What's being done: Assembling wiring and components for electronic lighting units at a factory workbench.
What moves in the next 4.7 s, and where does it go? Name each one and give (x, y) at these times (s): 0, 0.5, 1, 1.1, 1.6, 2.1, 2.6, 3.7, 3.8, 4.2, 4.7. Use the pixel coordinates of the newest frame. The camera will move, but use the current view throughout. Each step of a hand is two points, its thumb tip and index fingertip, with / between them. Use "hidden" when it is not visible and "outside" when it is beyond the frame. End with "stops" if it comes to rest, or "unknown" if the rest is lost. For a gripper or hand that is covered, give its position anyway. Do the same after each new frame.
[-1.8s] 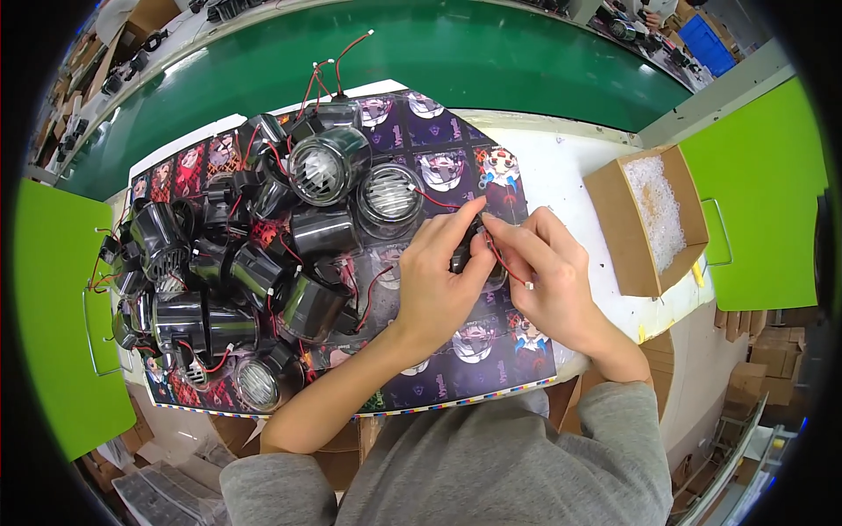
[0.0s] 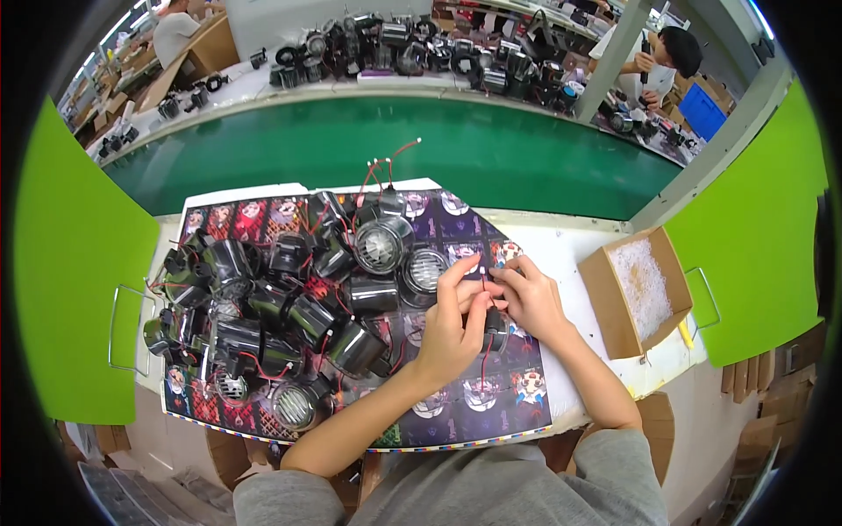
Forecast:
black cylindrical lamp unit with red wires: (489, 329) (482, 325) (480, 329) (480, 329) (485, 331) (489, 333) (489, 331) (505, 323) (504, 313) (512, 331) (500, 318)
left hand: (482, 296)/(472, 257) (485, 286)/(490, 277) (489, 297)/(495, 285) (489, 298)/(495, 286) (488, 297)/(494, 288) (490, 300)/(496, 292) (493, 298)/(500, 291) (507, 325)/(510, 305) (504, 324)/(513, 301) (512, 323)/(518, 302) (506, 306)/(505, 284)
right hand: (503, 283)/(497, 273) (499, 274)/(498, 267) (507, 280)/(505, 271) (505, 280)/(506, 271) (525, 279)/(526, 273) (526, 293)/(527, 280) (519, 289)/(520, 276) (526, 319)/(539, 307) (524, 319)/(538, 307) (539, 305)/(555, 299) (522, 327)/(540, 315)

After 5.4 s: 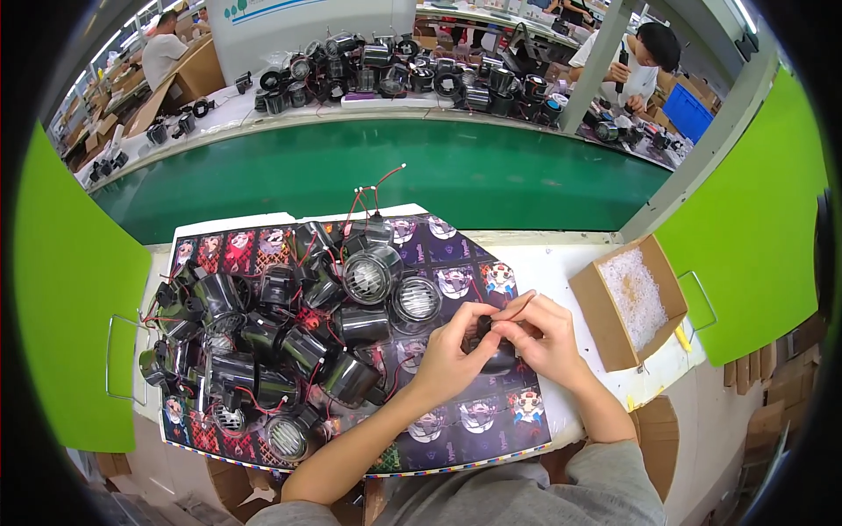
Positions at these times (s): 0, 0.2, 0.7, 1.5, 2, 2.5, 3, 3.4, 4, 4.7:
black cylindrical lamp unit with red wires: (492, 346) (493, 350) (490, 339) (482, 332) (480, 333) (477, 335) (476, 337) (482, 337) (485, 337) (493, 339)
left hand: (498, 332)/(492, 314) (500, 335)/(496, 316) (497, 331)/(494, 309) (484, 325)/(478, 301) (487, 328)/(481, 300) (479, 324)/(478, 302) (481, 327)/(477, 304) (482, 331)/(479, 306) (485, 334)/(480, 312) (499, 353)/(501, 321)
right hand: (496, 326)/(501, 319) (498, 329)/(497, 320) (509, 321)/(501, 316) (522, 328)/(498, 308) (515, 333)/(495, 311) (501, 332)/(490, 310) (502, 328)/(492, 312) (500, 330)/(492, 314) (502, 327)/(493, 314) (522, 341)/(517, 332)

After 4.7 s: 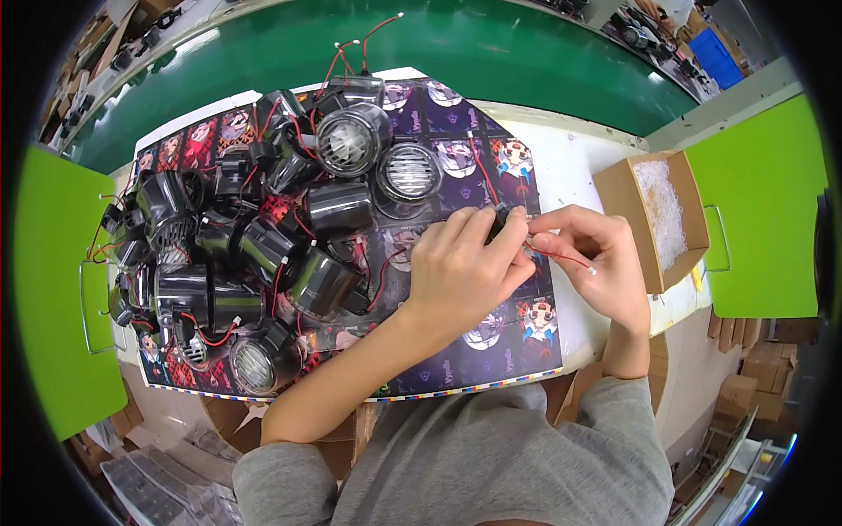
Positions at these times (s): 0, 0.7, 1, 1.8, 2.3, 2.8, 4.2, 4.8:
black cylindrical lamp unit with red wires: (507, 234) (510, 247) (493, 245) (492, 251) (487, 254) (484, 253) (476, 277) (487, 276)
thin metal pick tool: hidden hidden hidden hidden (513, 186) (506, 187) (533, 157) (546, 195)
left hand: (512, 253)/(519, 212) (510, 258)/(522, 217) (499, 242)/(510, 209) (488, 203)/(492, 204) (485, 200)/(490, 202) (482, 195)/(490, 201) (468, 215)/(495, 202) (480, 214)/(504, 208)
right hand: (543, 241)/(537, 229) (546, 251)/(558, 234) (550, 235)/(558, 221) (504, 206)/(508, 202) (506, 197)/(503, 201) (495, 196)/(494, 198) (538, 162)/(528, 155) (530, 197)/(519, 192)

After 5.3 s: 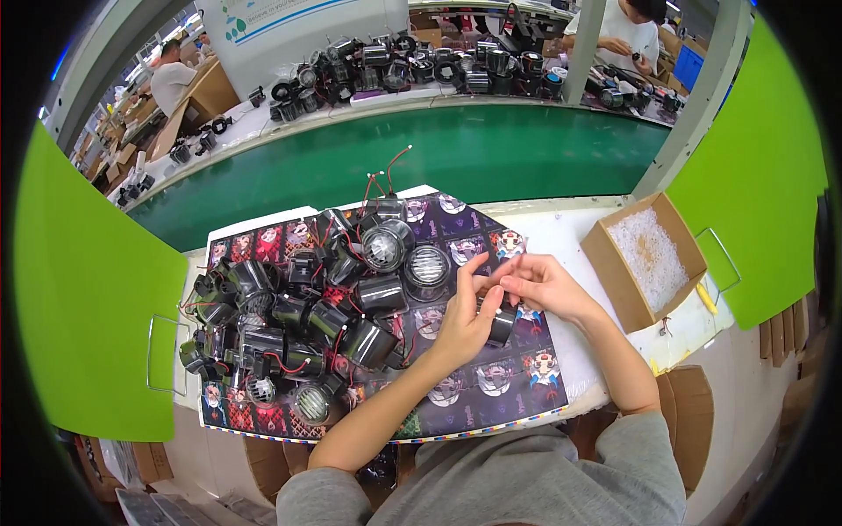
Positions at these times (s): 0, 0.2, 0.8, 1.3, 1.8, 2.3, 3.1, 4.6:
black cylindrical lamp unit with red wires: (496, 321) (495, 328) (493, 333) (494, 328) (583, 341) (655, 420) hidden hidden
black cylindrical lamp unit with red wires: (387, 245) (387, 245) (387, 245) (387, 245) (387, 245) (387, 245) (389, 247) (457, 330)
thin metal pick tool: (531, 264) (532, 263) hidden hidden hidden hidden hidden (540, 230)
left hand: (498, 288)/(484, 255) (497, 286)/(474, 249) (497, 287)/(470, 240) (487, 280)/(472, 243) (511, 301)/(509, 267) (508, 316)/(513, 296) (428, 253)/(413, 228) (494, 288)/(486, 280)
right hand: (505, 275)/(501, 278) (510, 278)/(501, 288) (503, 299)/(503, 302) (522, 279)/(517, 276) (631, 349)/(638, 347) (687, 418)/(689, 419) (610, 404)/(611, 407) (536, 233)/(527, 228)

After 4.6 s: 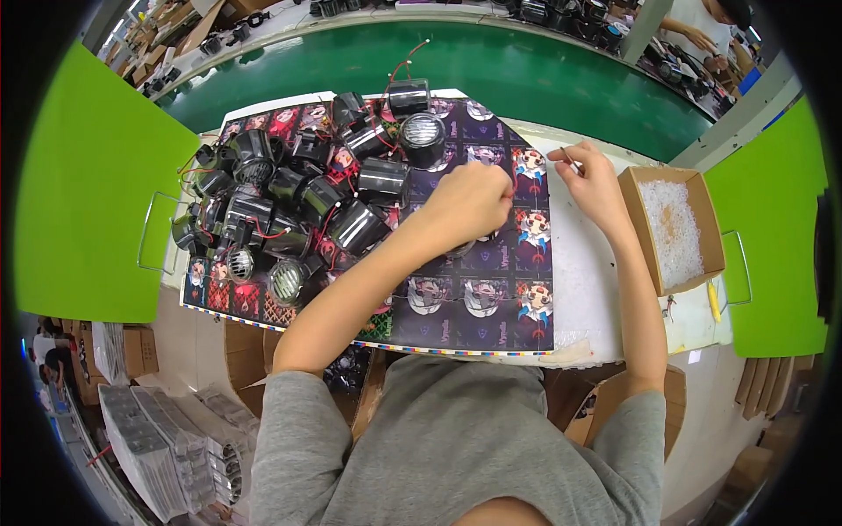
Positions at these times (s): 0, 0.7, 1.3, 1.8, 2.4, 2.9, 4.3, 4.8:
black cylindrical lamp unit with red wires: (458, 234) (446, 242) (466, 270) (471, 270) (467, 271) (470, 272) stops
black cylindrical lamp unit with red wires: (422, 138) (422, 138) (468, 179) (477, 185) stops
black cylindrical lamp unit with red wires: (408, 97) (408, 97) (430, 143) stops
thin metal pick tool: (570, 160) (471, 66) (458, 114) (680, 196) (667, 215) (673, 215) (577, 198) (586, 224)
left hand: (508, 203)/(501, 194) (488, 191)/(494, 172) (520, 234)/(528, 222) (529, 225)/(538, 220) (540, 221)/(544, 216) (547, 230)/(547, 224) (543, 215)/(540, 206) (542, 214)/(543, 214)
right hand: (564, 162)/(557, 155) (446, 61)/(458, 79) (417, 118)/(423, 122) (663, 197)/(673, 194) (653, 230)/(659, 226) (660, 225)/(668, 226) (567, 217)/(572, 207) (565, 228)/(571, 210)

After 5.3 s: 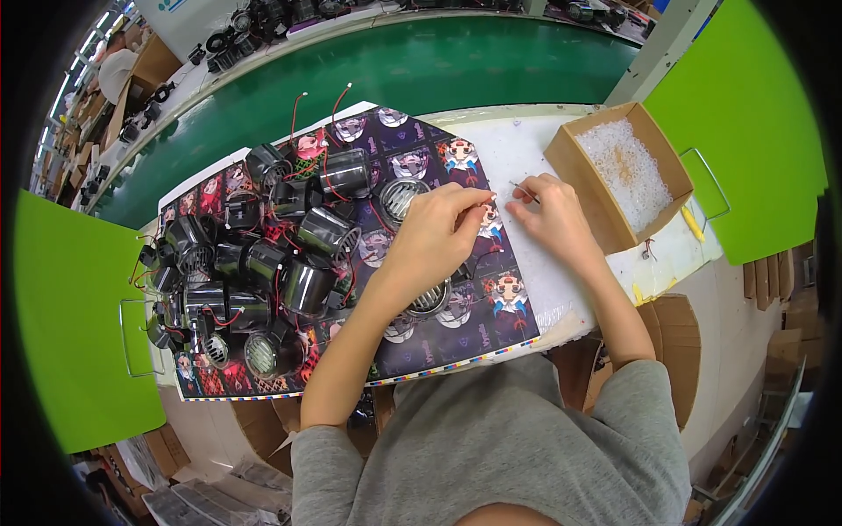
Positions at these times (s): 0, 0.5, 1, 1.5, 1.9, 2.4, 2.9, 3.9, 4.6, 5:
black cylindrical lamp unit with red wires: (430, 291) (431, 293) (427, 293) (432, 287) (434, 286) (426, 307) (416, 316) (438, 299) stops
thin metal pick tool: (522, 189) (492, 153) (516, 143) (524, 162) (531, 181) (505, 193) (474, 229) hidden hidden hidden
left hand: (478, 209)/(485, 195) (489, 219)/(490, 210) (489, 214)/(486, 207) (485, 201)/(485, 199) (483, 200)/(483, 200) (463, 250)/(465, 214) (445, 294)/(433, 242) (447, 271)/(439, 247) (439, 274)/(432, 240) (438, 273)/(428, 236)
right hand: (516, 206)/(523, 196) (489, 163)/(486, 155) (501, 158)/(503, 150) (501, 197)/(494, 189) (500, 189)/(493, 174) (473, 199)/(478, 190) (453, 235)/(449, 218) (464, 236)/(449, 217) (469, 274)/(440, 253) (480, 292)/(451, 263)

